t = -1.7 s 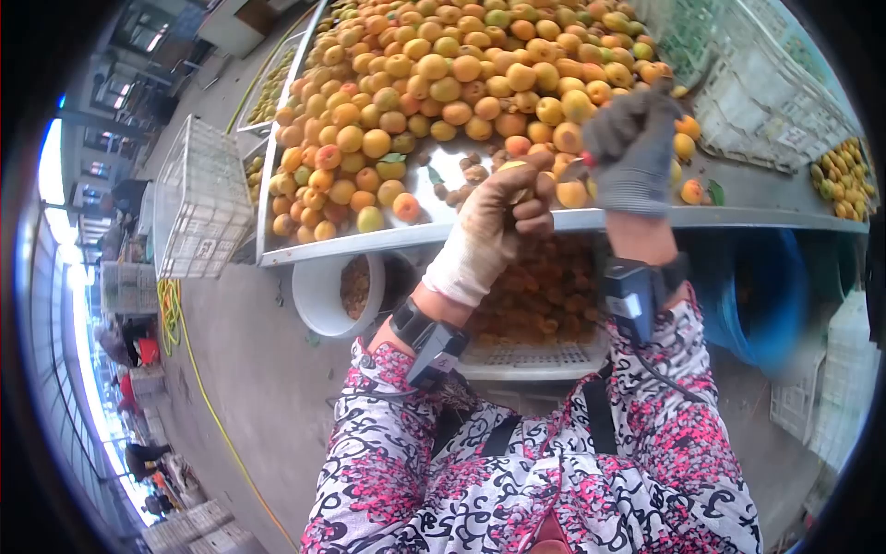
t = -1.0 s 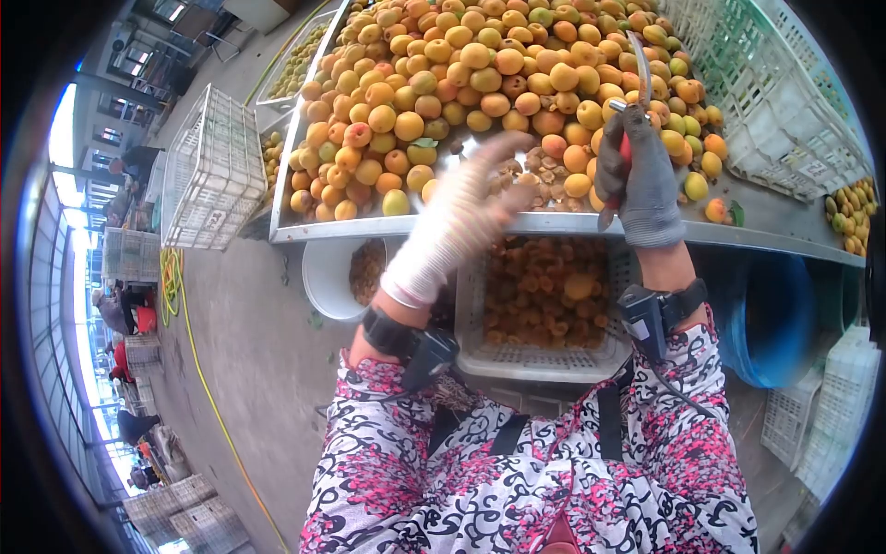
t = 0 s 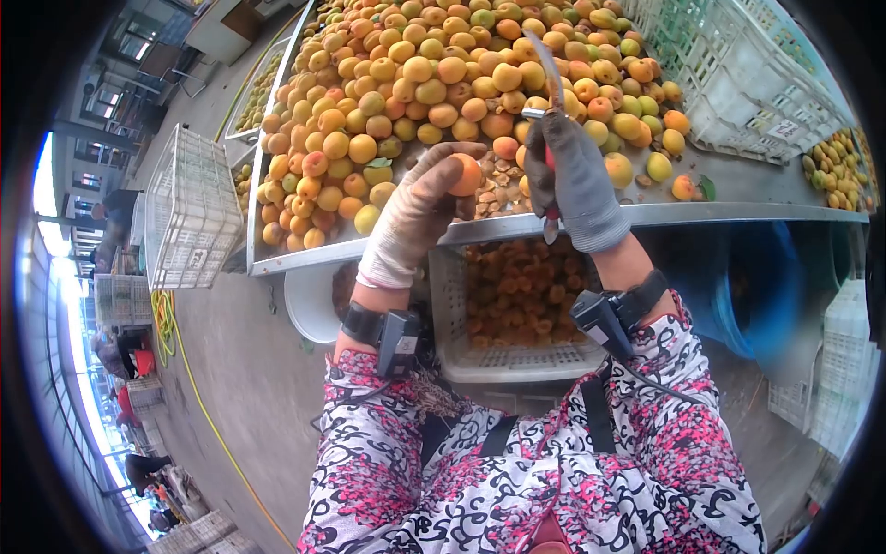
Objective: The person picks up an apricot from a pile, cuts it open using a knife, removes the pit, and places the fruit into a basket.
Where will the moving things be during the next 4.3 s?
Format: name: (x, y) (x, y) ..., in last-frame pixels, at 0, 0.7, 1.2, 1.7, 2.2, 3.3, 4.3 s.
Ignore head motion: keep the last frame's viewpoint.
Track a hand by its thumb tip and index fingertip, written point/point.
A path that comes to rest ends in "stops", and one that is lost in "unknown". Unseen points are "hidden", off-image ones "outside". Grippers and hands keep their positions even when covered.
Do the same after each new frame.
curved knife with red handle: (554, 114) (492, 153) (511, 143) (536, 126) (490, 162) (495, 164) (486, 174)
red-orange apricot: (462, 175) (463, 186) (468, 164) (493, 156) (436, 137) (440, 134) (453, 148)
left hand: (450, 158)/(480, 161) (446, 145)/(472, 167) (450, 133)/(462, 140) (484, 155)/(491, 131) (437, 143)/(444, 109) (442, 130)/(449, 114) (433, 126)/(469, 136)
right hand: (549, 114)/(533, 143) (482, 168)/(494, 190) (490, 153)/(518, 162) (517, 131)/(512, 141) (479, 178)/(490, 174) (479, 179)/(493, 186) (469, 186)/(467, 166)

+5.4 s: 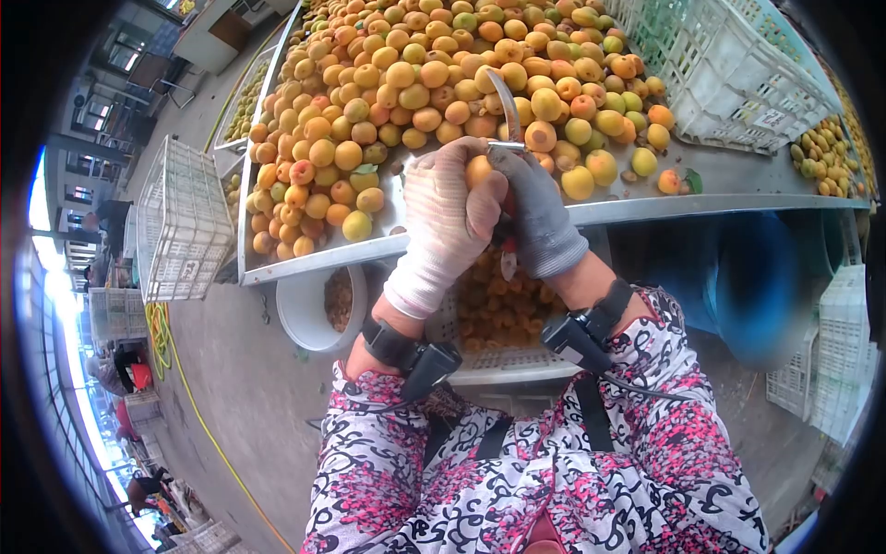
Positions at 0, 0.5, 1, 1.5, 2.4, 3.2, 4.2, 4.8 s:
curved knife with red handle: (514, 141) (521, 148) (512, 148) (627, 97) (499, 140) (496, 134) (492, 148) (514, 133)
red-orange apricot: (483, 175) (471, 176) (434, 181) (514, 204) (464, 180) (410, 190) hidden hidden
yellow-green apricot: (356, 226) (356, 226) (356, 226) (356, 226) (356, 226) (356, 226) (452, 175) (456, 169)
left hand: (493, 178)/(479, 146) (446, 154)/(474, 154) (410, 154)/(459, 156) (511, 177)/(530, 176) (448, 149)/(471, 159) (394, 164)/(436, 179) (433, 166)/(460, 165) (433, 163)/(469, 149)
right hand: (496, 146)/(483, 152) (487, 159)/(487, 153) (489, 168)/(484, 180) (599, 69)/(575, 121) (482, 150)/(483, 134) (475, 161)/(488, 158) (477, 163)/(476, 167) (503, 145)/(493, 156)

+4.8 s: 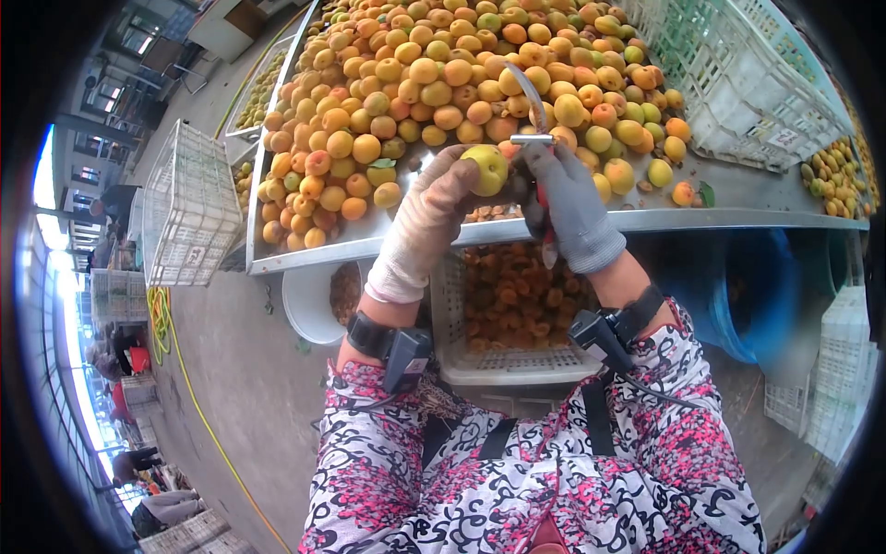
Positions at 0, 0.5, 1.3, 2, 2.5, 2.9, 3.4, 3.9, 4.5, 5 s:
curved knife with red handle: (541, 137) (527, 159) (511, 159) (534, 135) (499, 176) (497, 176) (503, 169) (508, 175) (503, 175) (496, 180)
yellow-green apricot: (483, 169) (473, 173) (476, 177) (440, 146) (449, 149) (457, 144) (466, 137) (471, 141) (473, 143) (474, 149)
left hand: (464, 162)/(496, 150) (456, 155)/(493, 152) (462, 159)/(484, 163) (416, 135)/(433, 110) (442, 144)/(452, 126) (439, 134)/(465, 123) (464, 130)/(475, 114) (466, 133)/(482, 128) (452, 122)/(472, 128) (455, 130)/(473, 138)
right hand: (530, 149)/(518, 159) (519, 171)/(505, 182) (497, 173)/(505, 179) (514, 144)/(523, 138) (486, 189)/(489, 178) (479, 183)/(486, 168) (489, 179)/(495, 171) (492, 182)/(494, 164) (483, 187)/(495, 172) (478, 189)/(473, 174)

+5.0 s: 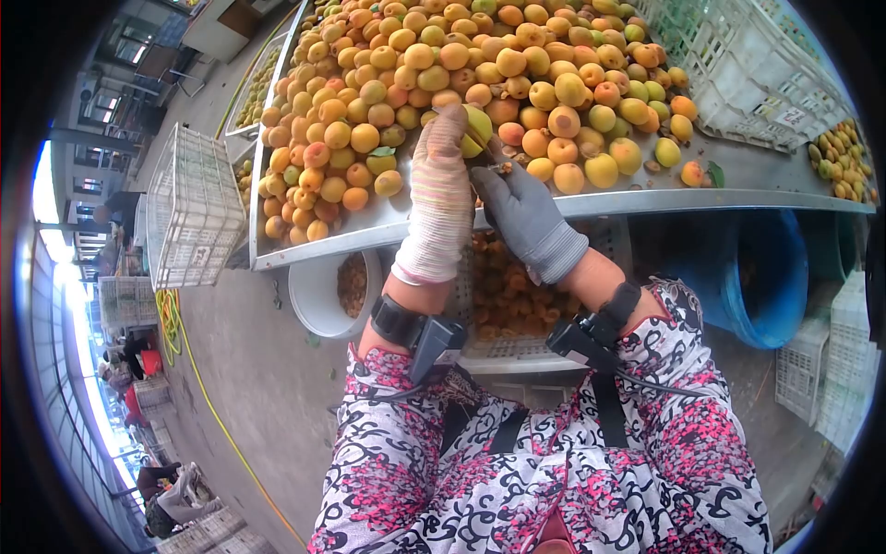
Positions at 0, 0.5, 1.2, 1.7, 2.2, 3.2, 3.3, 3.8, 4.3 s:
curved knife with red handle: (497, 162) (529, 135) (563, 115) (550, 118) (631, 109) (577, 130) (582, 99) (517, 132) (526, 117)
yellow-green apricot: (472, 130) (510, 176) (534, 148) (511, 142) (528, 183) (510, 174) (509, 173) (471, 172) hidden
left hand: (451, 111)/(471, 120) (526, 178)/(515, 139) (443, 134)/(490, 152) (515, 140)/(517, 115) (528, 141)/(541, 148) (526, 148)/(526, 142) (507, 132)/(514, 134) (451, 139)/(486, 142) (399, 189)/(385, 161)
right hand: (478, 171)/(473, 157) (505, 179)/(497, 152) (556, 122)/(522, 131) (531, 120)/(521, 118) (634, 66)/(620, 86) (496, 139)/(508, 120) (505, 114)/(514, 100) (482, 165)/(487, 148) (505, 131)/(506, 130)

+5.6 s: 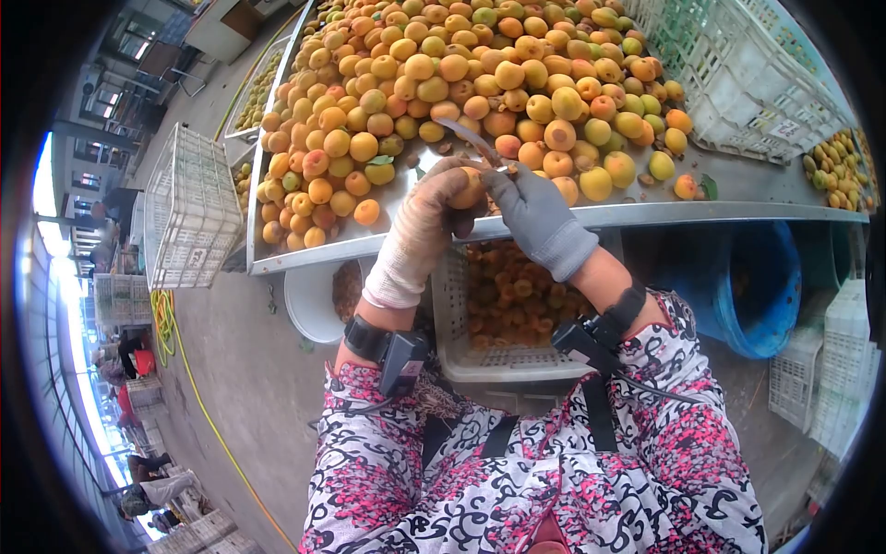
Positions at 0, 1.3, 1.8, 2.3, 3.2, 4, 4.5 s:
yellow-orange apricot: (465, 187) (448, 147) (452, 143) (459, 143) (450, 147) (463, 142) (424, 146)
left hand: (461, 172)/(481, 168) (438, 138)/(462, 125) (442, 138)/(465, 126) (442, 133)/(474, 128) (455, 150)/(459, 124) (440, 126)/(469, 133) (428, 138)/(437, 123)
right hand: (485, 174)/(492, 179) (487, 182)/(490, 179) (488, 182)/(492, 185) (478, 186)/(480, 187) (481, 186)/(486, 187) (476, 187)/(482, 163) (490, 181)/(484, 182)

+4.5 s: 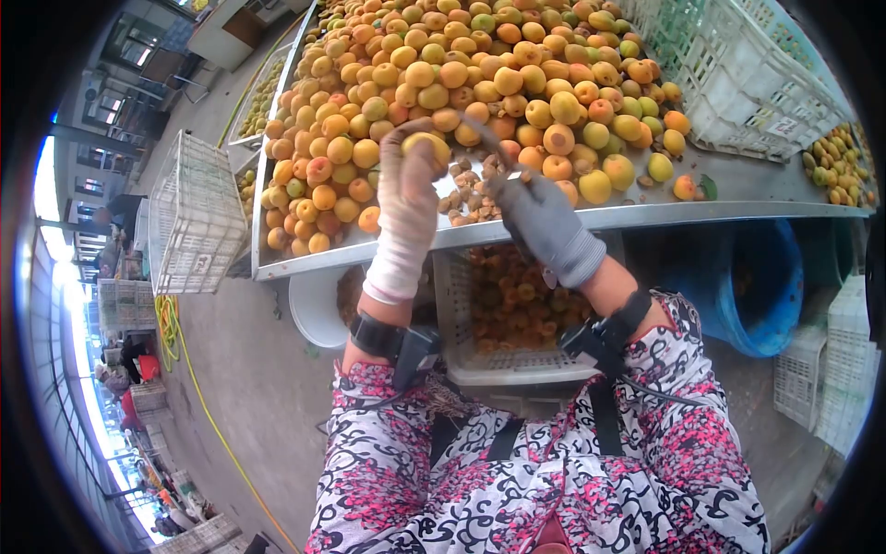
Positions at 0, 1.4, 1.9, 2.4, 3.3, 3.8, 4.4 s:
curved knife with red handle: (509, 169) (610, 116) (620, 135) (619, 118) (542, 117) (538, 126) (532, 145)
yellow-orange apricot: (425, 152) (490, 193) (537, 213) (528, 200) (486, 255) hidden hidden
small orange apricot: (370, 219) (370, 219) (370, 219) (370, 219) (370, 219) (389, 195) (502, 159)
left hand: (428, 144)/(438, 129) (477, 161)/(512, 172) (559, 211)/(560, 195) (533, 169)/(543, 181) (465, 222)/(473, 185) (402, 199)/(389, 185) (507, 189)/(498, 138)
right hand: (491, 186)/(485, 187) (572, 109)/(565, 139) (566, 114)/(561, 116) (598, 89)/(585, 134) (523, 123)/(525, 137) (524, 134)/(520, 149) (525, 142)/(510, 169)

